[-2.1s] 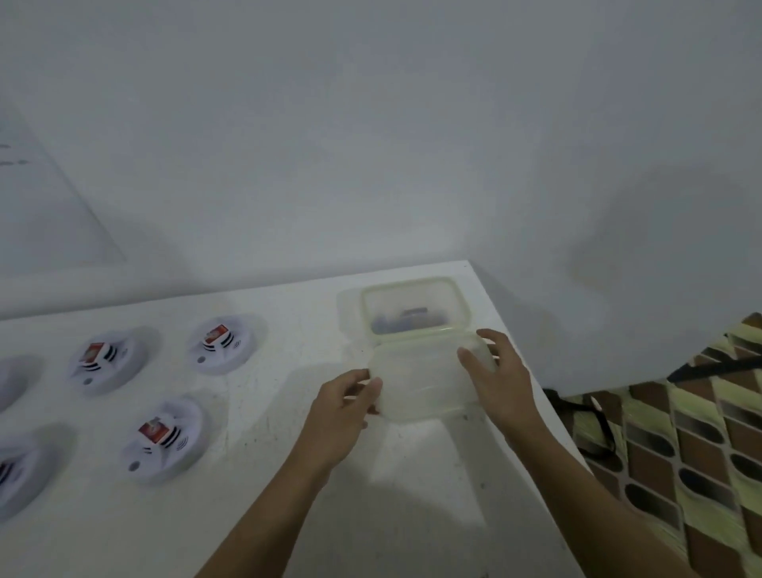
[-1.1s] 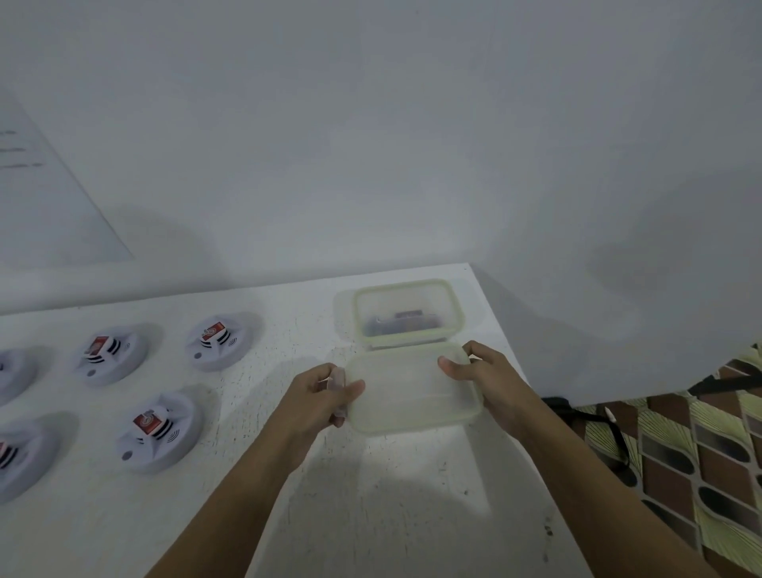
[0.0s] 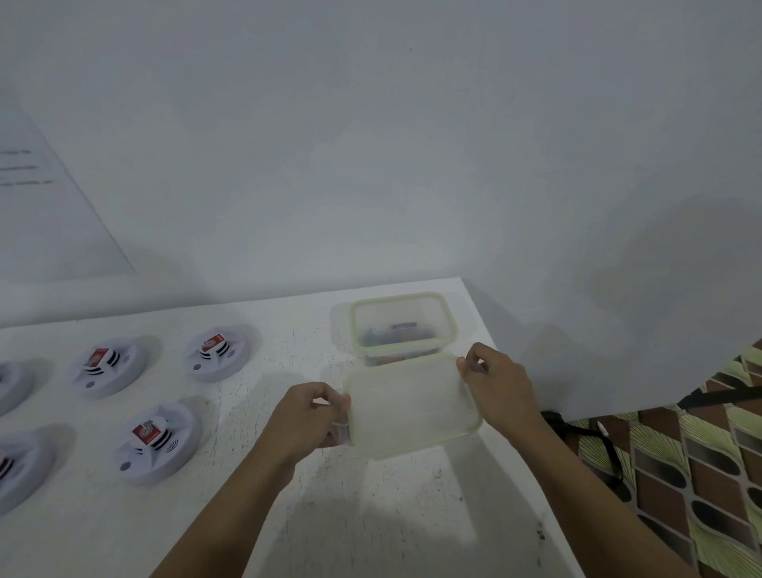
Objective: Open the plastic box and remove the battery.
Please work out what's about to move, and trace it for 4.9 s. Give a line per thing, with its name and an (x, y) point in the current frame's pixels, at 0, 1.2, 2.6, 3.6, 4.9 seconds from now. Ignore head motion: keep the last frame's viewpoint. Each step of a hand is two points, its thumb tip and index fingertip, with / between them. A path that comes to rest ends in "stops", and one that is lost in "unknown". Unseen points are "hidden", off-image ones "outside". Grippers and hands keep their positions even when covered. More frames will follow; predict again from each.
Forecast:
translucent lid with green rim: (411, 404) (398, 406) (385, 440) (382, 440) (373, 428)
empty clear plastic box: (411, 418) (396, 423) (386, 456) (383, 456) (374, 447)
left hand: (344, 394)/(346, 410) (384, 461)/(360, 382) (359, 427)/(356, 420) (355, 400)/(334, 395) (328, 401)/(329, 413)
right hand: (464, 358)/(476, 377) (396, 455)/(380, 364) (388, 408)/(390, 406) (386, 407)/(413, 375) (360, 491)/(353, 378)

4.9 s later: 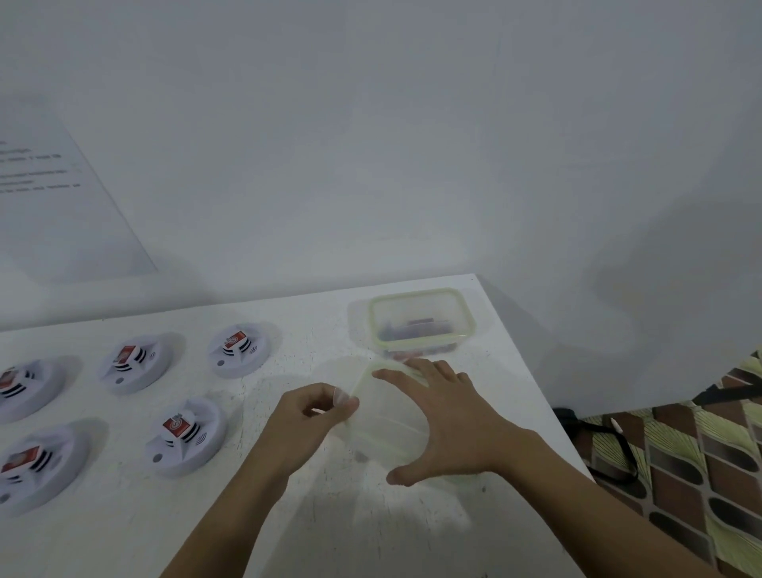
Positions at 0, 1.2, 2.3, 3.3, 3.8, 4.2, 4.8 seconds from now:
translucent lid with green rim: (399, 420) (399, 249) (400, 293) stops
empty clear plastic box: (399, 437) hidden hidden (436, 413) (443, 392) stops
translucent lid with green rim: (420, 317) (420, 317) (420, 317) (420, 317) (420, 317) (420, 333) (419, 334)
clear plastic box of batteries: (418, 331) (418, 331) (418, 331) (418, 331) (418, 331) (419, 347) (418, 348)
left hand: (353, 394)/(354, 406) (351, 254)/(355, 253) (352, 296)/(358, 286) (364, 386)/(371, 385) (379, 363)/(369, 366) (381, 333)/(382, 342) (381, 336)/(368, 335)
right hand: (387, 480)/(377, 371) (443, 260)/(443, 248) (448, 292)/(434, 291) (454, 414)/(475, 399) (465, 340)/(484, 333) (453, 322)/(456, 341) (448, 323)/(447, 330)

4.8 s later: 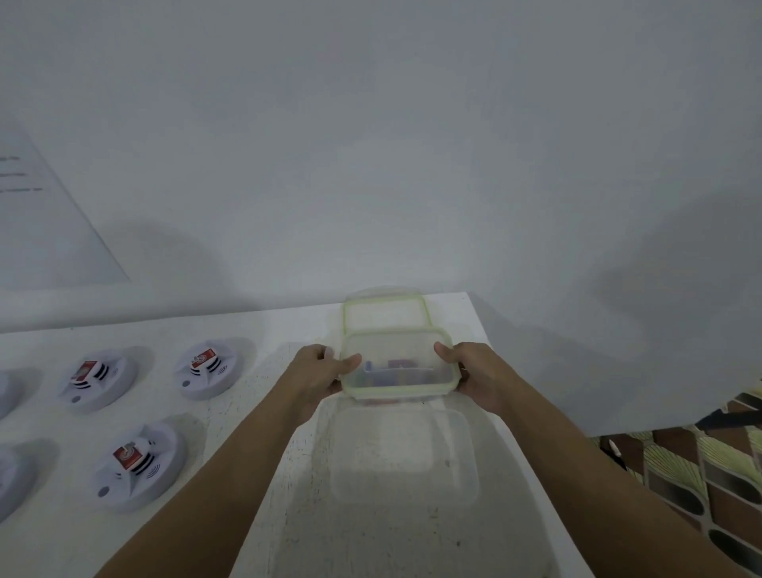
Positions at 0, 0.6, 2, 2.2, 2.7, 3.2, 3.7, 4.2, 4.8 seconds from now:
translucent lid with green rim: (399, 361) (397, 363) (406, 365) (405, 366) (406, 366) (405, 364) (406, 364) (405, 357) (379, 286)
left hand: (358, 361)/(345, 359) (364, 360)/(346, 339) (399, 355)/(397, 363) (399, 357)/(397, 364) (399, 348)/(379, 333) (384, 376)/(376, 358) (375, 364)/(352, 349) (359, 337)/(345, 351) (315, 263)/(312, 279)
right hand: (431, 349)/(431, 356) (435, 341)/(457, 364) (426, 372)/(434, 384) (424, 371)/(433, 383) (424, 368)/(434, 381) (425, 367)/(445, 381) (442, 350)/(472, 359) (460, 336)/(470, 354) (443, 264)/(441, 271)

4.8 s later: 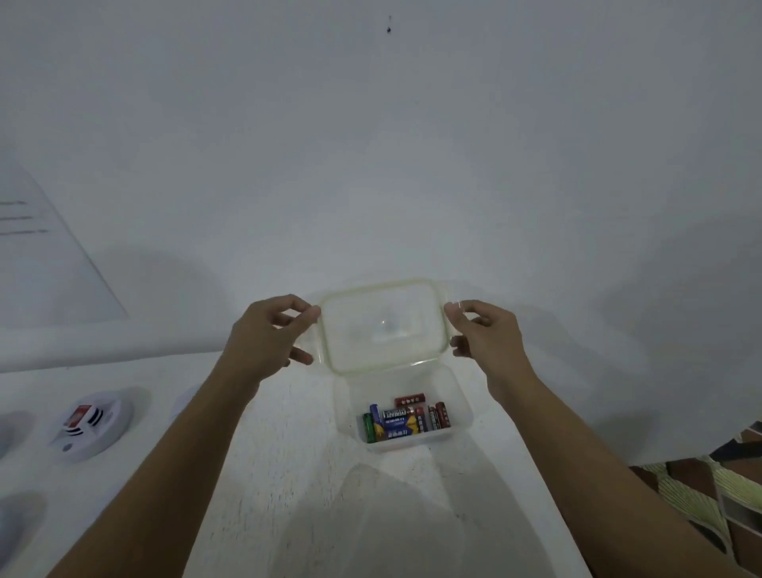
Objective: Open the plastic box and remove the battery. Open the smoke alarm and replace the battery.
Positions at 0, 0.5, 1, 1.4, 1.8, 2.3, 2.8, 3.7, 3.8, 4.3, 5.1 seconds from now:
empty clear plastic box: (387, 524) (387, 524) (387, 524) (387, 524) outside (420, 503) (415, 497) (421, 487) stops
translucent lid with green rim: (382, 325) (383, 338) (389, 350) stops
round white smoke alarm: (127, 520) (127, 520) (127, 520) (127, 520) (127, 520) (127, 520) (127, 520) (137, 520) (134, 519) (92, 465) (113, 425)
white plastic mounting plate: hidden hidden hidden hidden hidden hidden hidden hidden hidden (60, 481) (63, 438)
left hand: (318, 305)/(315, 321) (345, 346)/(330, 334) (339, 352)/(331, 350) (355, 512)/(351, 519) (360, 543)/(359, 530) (379, 452)/(384, 421) (368, 443)/(370, 431) (130, 561)/(146, 482) outside/(147, 483) (41, 456)/(85, 438) (41, 406)/(137, 392)
right hand: (447, 304)/(445, 311) (432, 326)/(428, 320) (439, 335)/(436, 325) (388, 484)/(372, 453) (406, 485)/(396, 478) (462, 451)/(456, 423) (439, 438)/(430, 417) (160, 514)/(161, 517) (165, 524)/(147, 537) (118, 448)/(118, 421) (21, 460)/(107, 384)

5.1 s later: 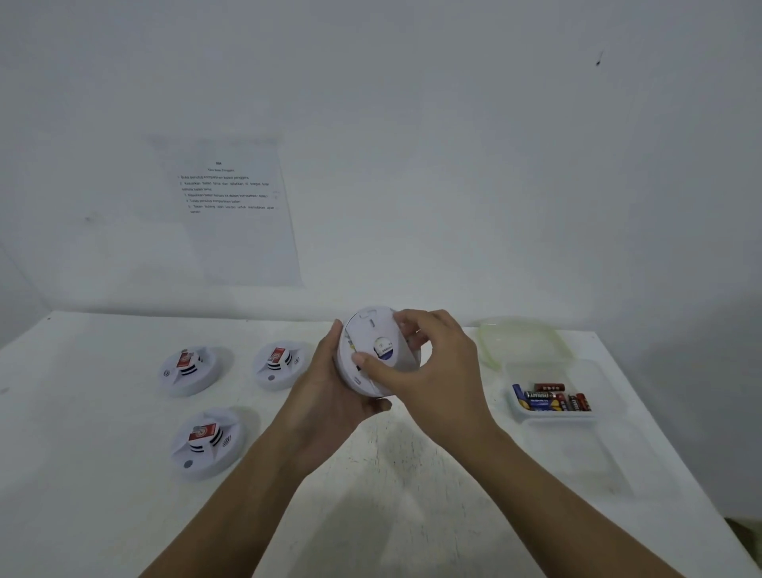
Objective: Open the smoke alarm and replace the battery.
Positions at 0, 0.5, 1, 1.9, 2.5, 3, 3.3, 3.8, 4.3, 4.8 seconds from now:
round white smoke alarm: (374, 352) (382, 351) (378, 348) (364, 371) (370, 386) (342, 393) (344, 393) (344, 396) (360, 367) (367, 372)
white plastic mounting plate: (380, 347) (384, 346) (381, 342) (372, 363) (385, 353) (408, 412) (407, 436) (404, 458) stops
blue and yellow AA battery: hidden hidden hidden hidden (376, 394) (350, 401) (351, 401) (351, 405) (372, 374) (379, 379)
blue and yellow AA battery: hidden hidden hidden hidden (380, 405) (356, 412) (357, 412) (357, 415) (374, 387) (385, 389)
left hand: (341, 327)/(390, 330) (350, 323)/(398, 330) (344, 315)/(395, 331) (382, 418)/(364, 334) (372, 433)/(370, 346) (355, 446)/(341, 357) (355, 449)/(344, 357) (351, 452)/(347, 358) (375, 418)/(358, 328) (381, 422)/(364, 334)
right hand: (356, 357)/(390, 317) (364, 363)/(385, 322) (364, 362)/(385, 327) (355, 380)/(381, 341) (378, 369)/(389, 337) (404, 406)/(401, 379) (403, 450)/(419, 419) (404, 422)/(404, 418) (387, 376)/(387, 360) (372, 387)/(390, 369)

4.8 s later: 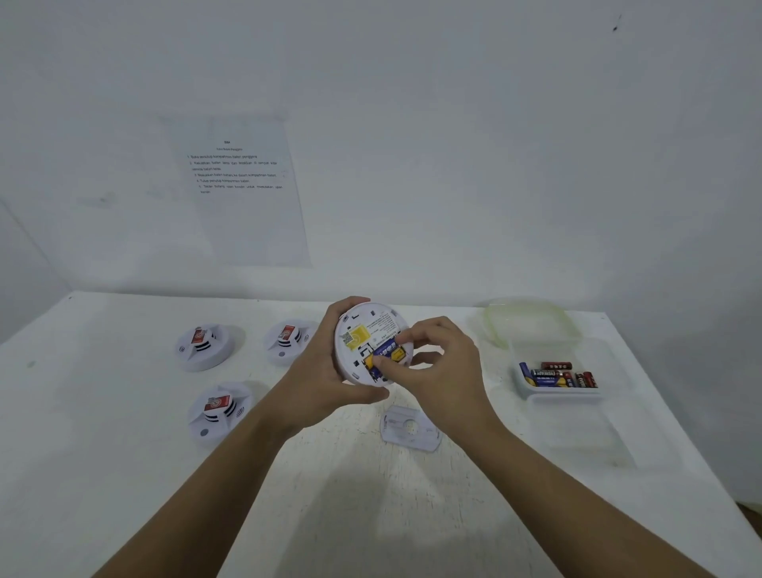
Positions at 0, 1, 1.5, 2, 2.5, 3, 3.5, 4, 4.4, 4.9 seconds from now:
round white smoke alarm: (373, 343) (378, 356) (393, 355) (445, 371) (520, 388) (540, 371) (552, 384) (547, 372) stops
blue and yellow AA battery: (385, 350) (387, 368) (430, 345) (556, 386) (578, 450) stops
blue and yellow AA battery: (391, 361) (400, 372) (405, 377) (457, 391) (532, 410) (554, 393) (567, 409) (562, 392) (559, 395) (571, 389)
left hand: (387, 392)/(370, 308) (383, 404)/(387, 326) (398, 407)/(399, 324) (451, 424)/(451, 338) (529, 444)/(526, 354) (551, 427)/(545, 337) (564, 437)/(556, 347) (561, 425)/(547, 337) stops
right hand: (378, 359)/(396, 342) (388, 365)/(376, 356) (434, 334)/(430, 329) (550, 372)/(546, 373) (569, 430)/(561, 429) (566, 406)/(566, 386) (562, 417)/(555, 400) (569, 401)/(578, 384) (571, 385)/(576, 386) (576, 375)/(587, 374)

